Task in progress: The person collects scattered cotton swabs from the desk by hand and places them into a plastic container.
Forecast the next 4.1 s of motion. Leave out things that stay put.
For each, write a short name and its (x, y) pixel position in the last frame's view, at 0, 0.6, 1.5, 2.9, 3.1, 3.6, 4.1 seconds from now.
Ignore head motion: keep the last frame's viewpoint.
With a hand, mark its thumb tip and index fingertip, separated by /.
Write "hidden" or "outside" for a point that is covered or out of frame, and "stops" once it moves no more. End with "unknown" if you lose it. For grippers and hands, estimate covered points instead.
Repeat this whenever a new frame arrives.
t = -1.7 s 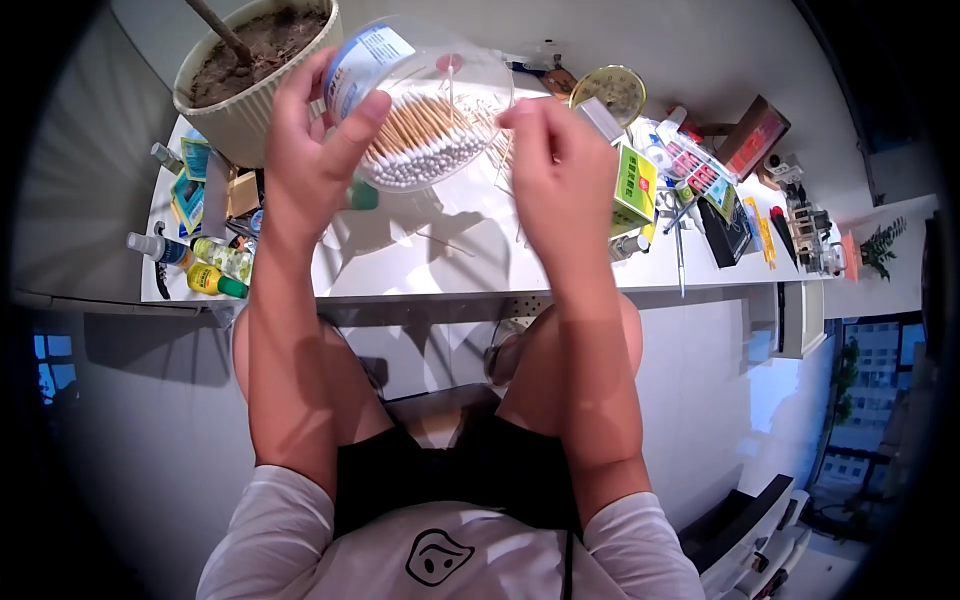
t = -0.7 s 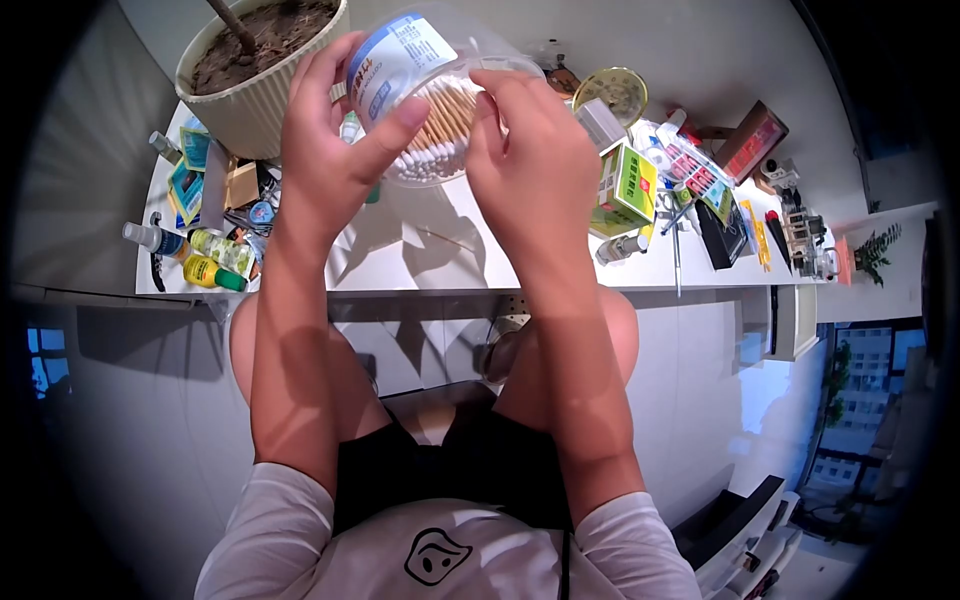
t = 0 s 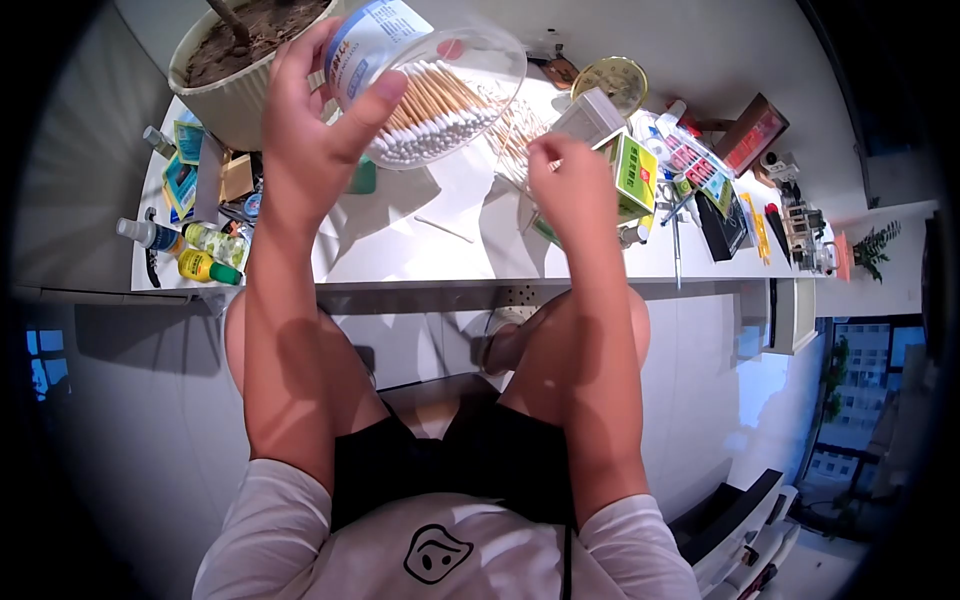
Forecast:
left hand: (404, 81)/(352, 28) (379, 73)/(342, 24) (423, 91)/(374, 33) (428, 94)/(382, 35) (387, 81)/(351, 25) (387, 74)/(342, 25) (386, 72)/(335, 27)
right hand: (541, 151)/(541, 155) (533, 176)/(539, 176) (498, 101)/(499, 94) (538, 95)/(541, 93) (547, 141)/(552, 152) (504, 169)/(512, 167) (598, 140)/(601, 131)

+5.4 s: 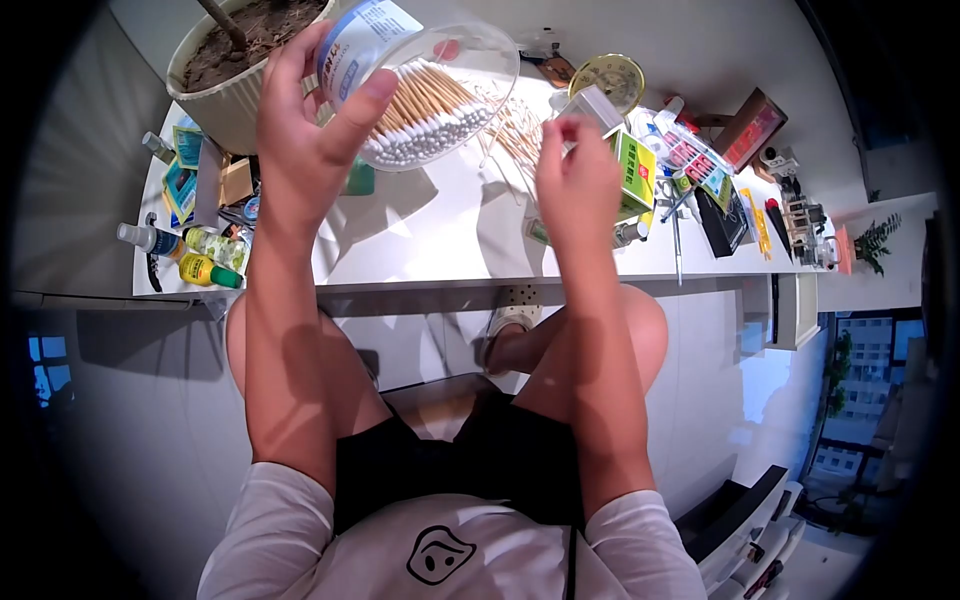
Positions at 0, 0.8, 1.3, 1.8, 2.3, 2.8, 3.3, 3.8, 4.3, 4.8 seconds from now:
clear plastic cotton swab tub with blue label: (415, 84) (417, 86) (412, 82) (426, 84) (420, 83) (416, 78) (409, 82) (397, 73) (410, 81) (405, 82)
left hand: (391, 78)/(340, 32) (376, 81)/(341, 30) (366, 73)/(332, 27) (415, 91)/(360, 35) (374, 82)/(337, 32) (413, 97)/(356, 24) (369, 77)/(331, 27) (356, 71)/(317, 27) (392, 80)/(335, 23) (364, 76)/(324, 29)
right hand: (543, 135)/(549, 144) (547, 131)/(546, 141) (537, 142)/(542, 142) (519, 90)/(516, 86) (510, 181)/(523, 180) (456, 77)/(467, 84) (481, 156)/(497, 165) (554, 101)/(554, 97) (528, 95)/(518, 86) (484, 151)/(498, 151)

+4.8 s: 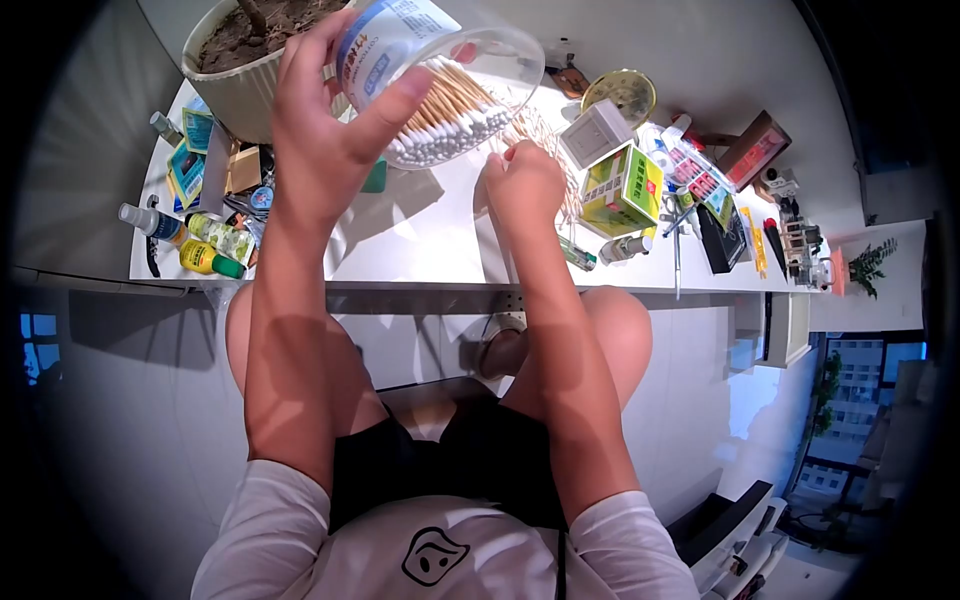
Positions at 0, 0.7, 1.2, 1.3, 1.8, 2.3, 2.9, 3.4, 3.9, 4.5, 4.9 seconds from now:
clear plastic cotton swab tub with blue label: (437, 82) (433, 72) (437, 77) (444, 78) (456, 85) (434, 77) (410, 72) (451, 85) (434, 74) (412, 61) (437, 78)
left hand: (399, 72)/(356, 19) (422, 74)/(357, 16) (408, 72)/(363, 15) (412, 75)/(363, 20) (426, 81)/(375, 21) (394, 66)/(352, 18) (386, 59)/(337, 16) (452, 88)/(379, 26) unknown
right hand: (498, 157)/(511, 158) (582, 161)/(588, 154) (499, 148)/(520, 120) (495, 147)/(515, 120) (518, 141)/(523, 129) (512, 151)/(518, 151) (571, 144)/(573, 144) (532, 90)/(529, 89) (494, 157)/(504, 151) (532, 130)/(540, 126) (593, 103)/(572, 105)

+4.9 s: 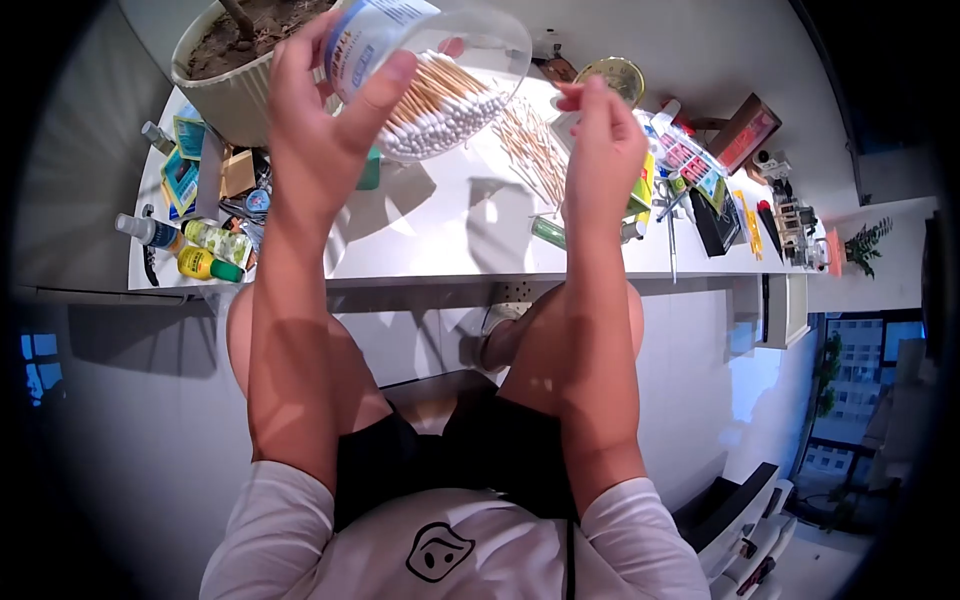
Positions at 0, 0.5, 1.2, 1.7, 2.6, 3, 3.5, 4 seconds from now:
right hand: (580, 91)/(559, 94) (503, 161)/(510, 160) (524, 137)/(535, 138) (488, 129)/(482, 108) (524, 176)/(525, 174) (556, 154)/(562, 141) (586, 118)/(577, 120) (528, 163)/(539, 163)

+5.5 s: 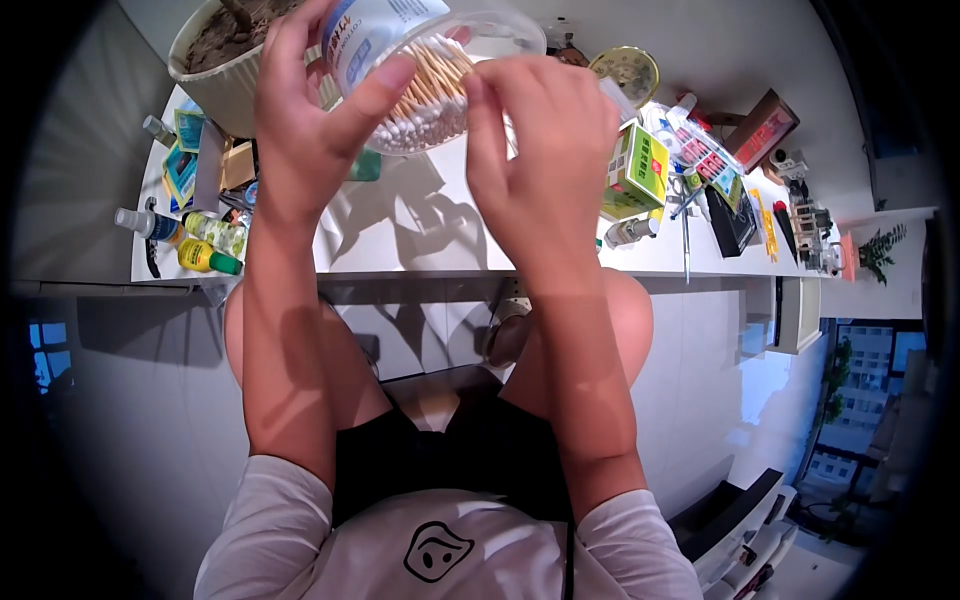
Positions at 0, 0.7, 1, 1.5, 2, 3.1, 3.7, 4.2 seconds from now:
left hand: (381, 59)/outside (358, 46)/(334, 4) (346, 41)/(339, 2) (354, 46)/(340, 3) (355, 49)/(341, 1) (387, 68)/outside (399, 63)/outside (400, 61)/outside
right hand: (474, 102)/(477, 74) (587, 87)/(579, 81) (456, 129)/(456, 113) (432, 126)/(433, 119) (457, 119)/(464, 108) (442, 111)/(454, 113) (459, 93)/(477, 96) (426, 106)/(440, 95)

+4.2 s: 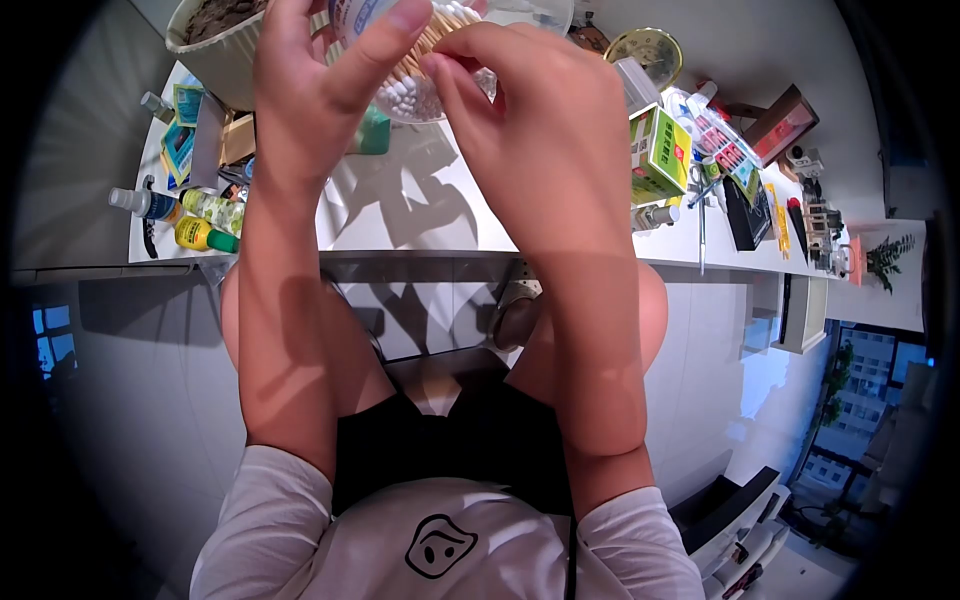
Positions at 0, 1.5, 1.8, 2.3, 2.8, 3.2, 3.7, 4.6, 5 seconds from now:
clear plastic cotton swab tub with blue label: (439, 31) (448, 32) (460, 36) (466, 39) (464, 37) (465, 37) (466, 37) (455, 30) (462, 35)
left hand: (418, 15)/outside (372, 7)/outside (367, 8)/outside (360, 5)/outside (359, 12)/outside unknown
right hand: (444, 70)/(460, 59) (546, 82)/(550, 63) (554, 73)/(572, 57) (524, 88)/(565, 62) (521, 91)/(554, 66) (509, 87)/(542, 63) (505, 87)/(537, 63) (437, 158)/(413, 104) (484, 108)/(561, 71)

